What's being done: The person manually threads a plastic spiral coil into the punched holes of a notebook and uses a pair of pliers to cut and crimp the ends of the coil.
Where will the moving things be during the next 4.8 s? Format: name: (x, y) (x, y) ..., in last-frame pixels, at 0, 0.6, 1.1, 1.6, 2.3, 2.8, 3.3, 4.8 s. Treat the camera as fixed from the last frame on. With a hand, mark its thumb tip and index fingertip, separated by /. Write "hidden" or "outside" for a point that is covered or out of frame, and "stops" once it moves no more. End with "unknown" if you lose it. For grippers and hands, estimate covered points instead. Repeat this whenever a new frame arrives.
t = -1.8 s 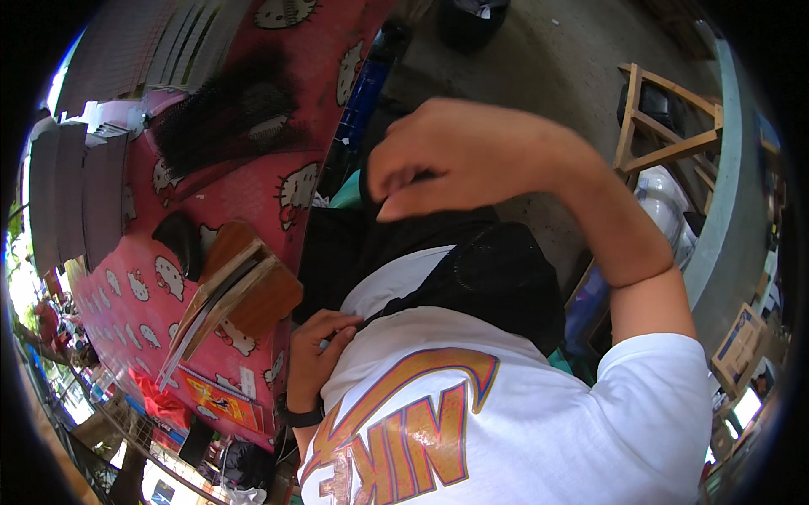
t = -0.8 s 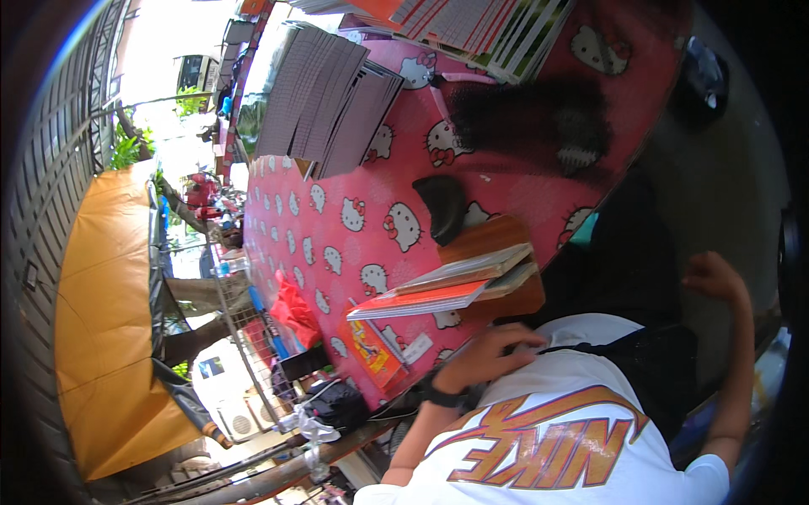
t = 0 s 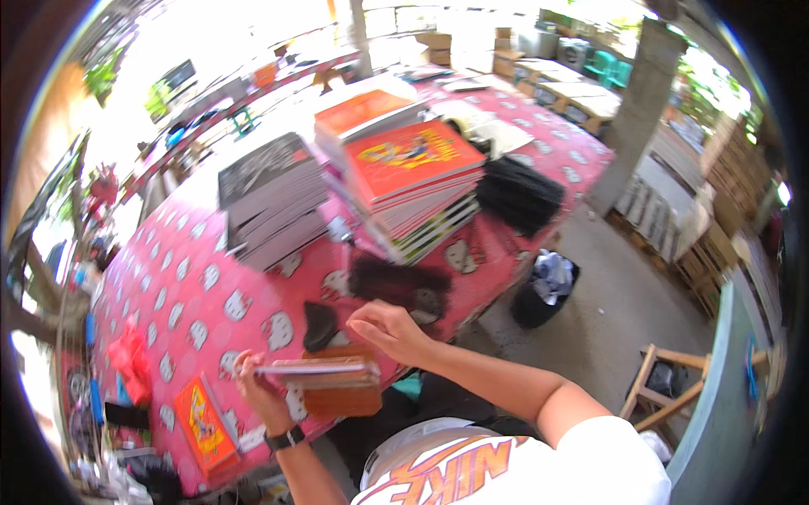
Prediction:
orange volleyball notebook: (310, 371) (335, 364) (323, 361) (322, 357) (302, 362) (318, 357) (294, 362) (281, 367)
left hand: (245, 363)/(250, 353) (272, 368)/(255, 356) (266, 369)/(256, 357) (264, 365)/(255, 352) (270, 368)/(248, 353) (345, 363)/(343, 350) (362, 352)/(352, 340) (342, 365)/(339, 360)
right hand: (353, 330)/(351, 328) (357, 303)/(356, 290) (346, 378)/(351, 364) (349, 377)/(349, 348) (357, 364)/(354, 352) (359, 358)/(356, 344) (383, 335)/(372, 303) (363, 366)/(349, 357)

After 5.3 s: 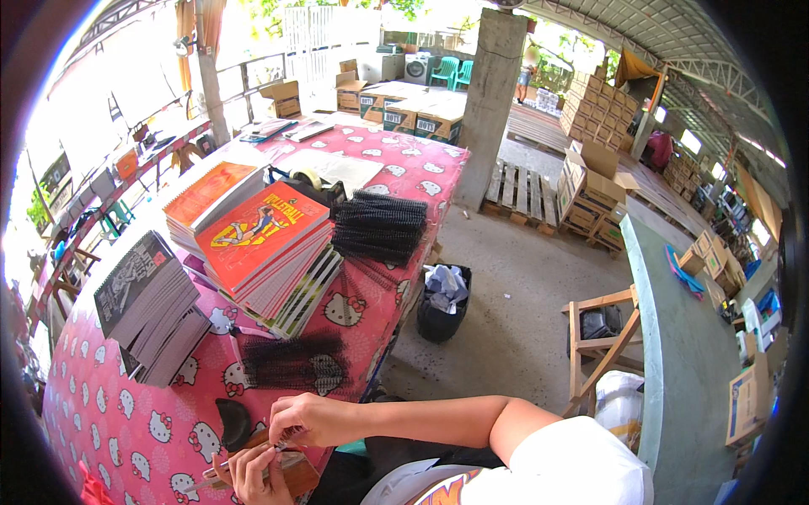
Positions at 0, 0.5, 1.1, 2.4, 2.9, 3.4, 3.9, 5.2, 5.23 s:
orange volleyball notebook: (227, 472) (222, 471) (200, 481) (193, 485) (214, 474) (221, 477) (219, 477) (223, 479) (225, 480)
black rounded coil-spinning tool: (234, 422) (234, 422) (232, 419) (292, 409) (290, 412) (281, 431) (271, 424) (237, 456) (238, 448)
black spiral coil: (288, 444) (284, 455) hidden (343, 427) (322, 424) (303, 443) (303, 441) (281, 458) (283, 453)
left hand: (275, 455)/(271, 449) (273, 463)/(267, 458) (294, 447)/(286, 441) (287, 451)/(268, 434) (276, 452)/(254, 449) (271, 454)/(248, 447) (276, 456)/(250, 455) (261, 465)/(191, 452) (258, 465)/(190, 453)
right hand: (293, 450)/(281, 446) (303, 451)/(279, 450) (251, 423)/(224, 393) (304, 380)/(281, 404) (304, 394)/(284, 414) (291, 411)/(285, 418) (287, 438)/(274, 413) (243, 451)/(236, 441) (242, 447)/(238, 434)

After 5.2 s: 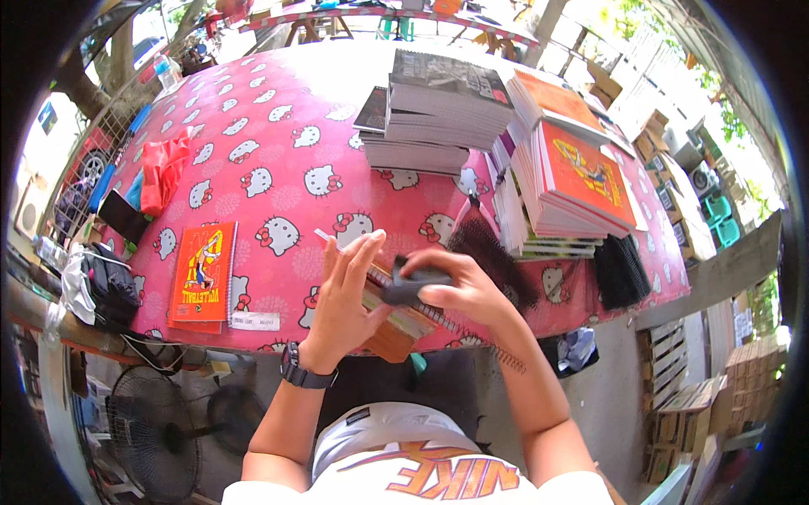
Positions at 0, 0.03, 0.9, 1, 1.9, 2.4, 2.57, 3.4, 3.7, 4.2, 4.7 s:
orange volleyball notebook: (386, 285) (386, 288) (397, 295) (391, 291) (400, 299) (414, 332) (414, 323) (208, 267) stops
orange volleyball notebook: (585, 172) (585, 172) (585, 172) (585, 172) (585, 172) (585, 172) (585, 172) (585, 172) (591, 173) (414, 255) (398, 266)
black rounded coil-spinning tool: (412, 283) (411, 277) (408, 245) (386, 244) (425, 239) (446, 237) stops
wooden notebook stand: (394, 328) (394, 328) (394, 328) (394, 328) (394, 328) (394, 328) (394, 328) (380, 310) stops
black spiral coil: (455, 328) (449, 325) (398, 301) (378, 291) (393, 304) (439, 335) (388, 319) (237, 260) (243, 271) stops
left hand: (399, 305)/(374, 233) (395, 302)/(372, 233) (337, 247)/(337, 222) (337, 247)/(338, 222) (372, 246)/(378, 225) (418, 270)/(414, 257) (427, 264)/(422, 248) (240, 287)/(209, 268) (263, 278)/(229, 252) (381, 284)/(383, 246) (337, 270)/(338, 250)
right hand: (434, 289)/(418, 272) (424, 282)/(417, 267) (397, 249)/(390, 245) (384, 253)/(380, 247) (414, 240)/(419, 215) (424, 263)/(436, 260) (425, 262)/(442, 250) (421, 311)/(420, 266) (567, 202)/(580, 176) (448, 338)/(455, 293) (447, 303)/(446, 286)

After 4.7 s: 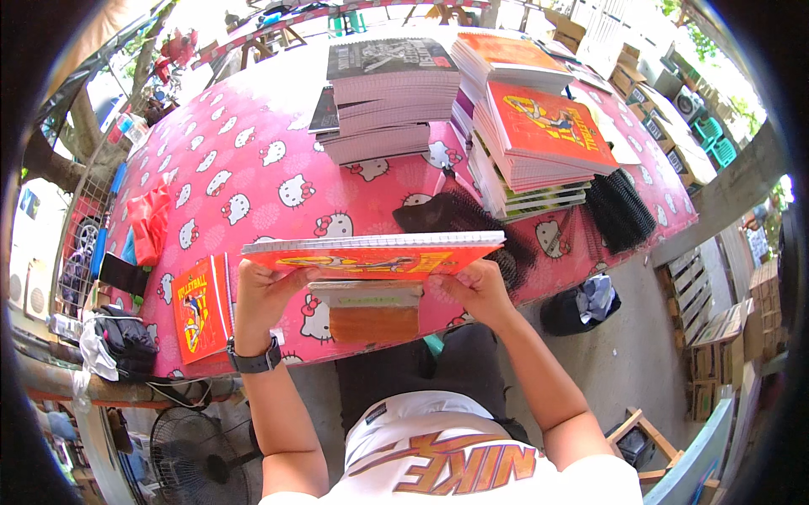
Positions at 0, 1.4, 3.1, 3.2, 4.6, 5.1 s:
left hand: (314, 274)/(312, 255) (507, 404)/(513, 392) (446, 418)/(455, 405) (445, 418)/(454, 405) (436, 410)/(447, 399) (431, 406)/(441, 395)
right hand: (435, 282)/(431, 265) (506, 453)/(483, 454) (514, 446)/(512, 430) (515, 447)/(512, 430) (504, 457)/(492, 417) (505, 454)/(491, 415)

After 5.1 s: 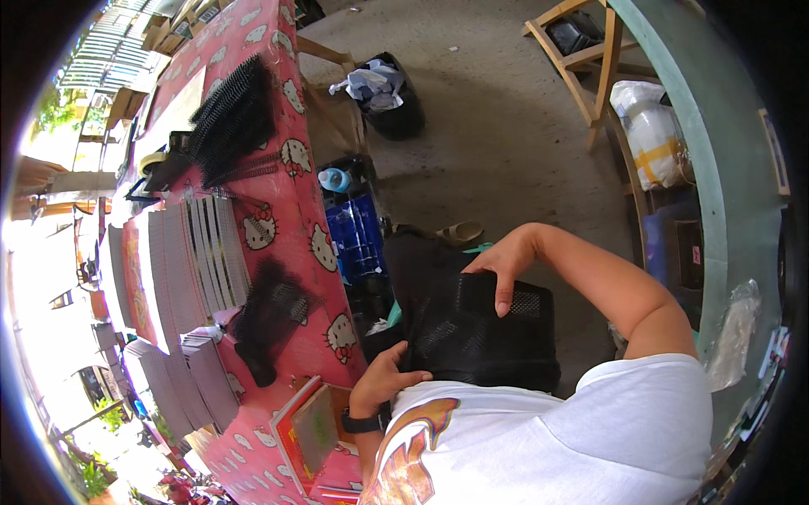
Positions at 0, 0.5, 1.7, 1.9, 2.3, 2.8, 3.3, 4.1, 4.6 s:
orange volleyball notebook: (291, 429) (291, 429) (291, 429) (291, 429) (291, 429) (291, 429) (292, 421) (287, 410) (289, 430)
left hand: (430, 376)/(428, 351) (427, 377)/(425, 352) (428, 379)/(425, 356) (429, 378)/(424, 357) (443, 339)/(426, 312) outside (298, 459)/(298, 451) (297, 455)/(290, 448) (294, 471)/(280, 463)
right hand: (502, 315)/(460, 300) (497, 317)/(456, 296) (492, 315)/(465, 308) (493, 311)/(467, 304) (507, 267)/(494, 278) (280, 341)/(272, 327) (263, 371)/(263, 362) (298, 330)/(289, 324) (276, 321)/(272, 319)

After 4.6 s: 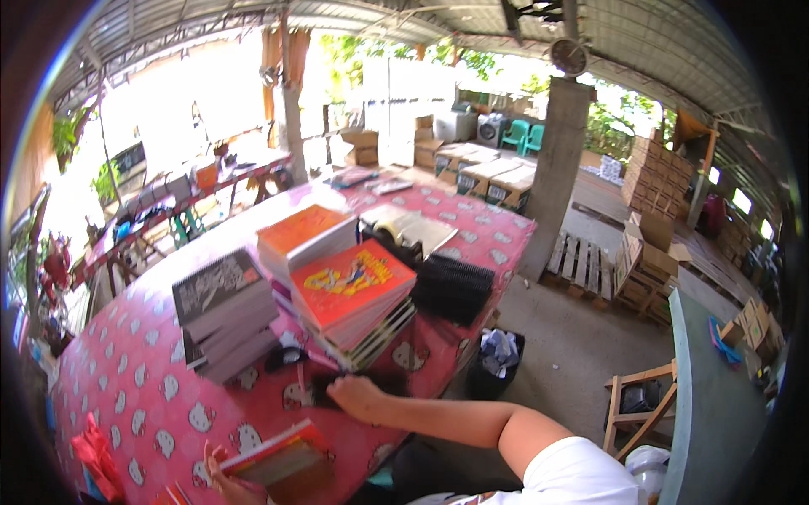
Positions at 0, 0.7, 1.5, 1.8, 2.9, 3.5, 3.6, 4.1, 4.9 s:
black rounded coil-spinning tool: (284, 357) (284, 357) (284, 357) (284, 357) (284, 357) (284, 357) (284, 357) (293, 345) (308, 405)
black spiral coil: hidden (346, 426) (355, 427) (356, 427) (358, 439) (351, 427) (349, 428) hidden hidden
left hand: (220, 466)/(212, 447) (238, 456)/(198, 446) (327, 448)/(325, 440) (329, 451)/(327, 445) (332, 463)/(334, 464) (323, 442)/(322, 437) (331, 438)/(326, 427) (345, 425)/(334, 419) (331, 444)/(323, 435)
right hand: (342, 400)/(339, 396) (336, 437)/(331, 423) (352, 437)/(335, 428) (355, 438)/(336, 431) (356, 451)/(339, 445) (350, 431)/(329, 417) (351, 430)/(334, 417) (317, 345)/(308, 339) (332, 422)/(317, 408)

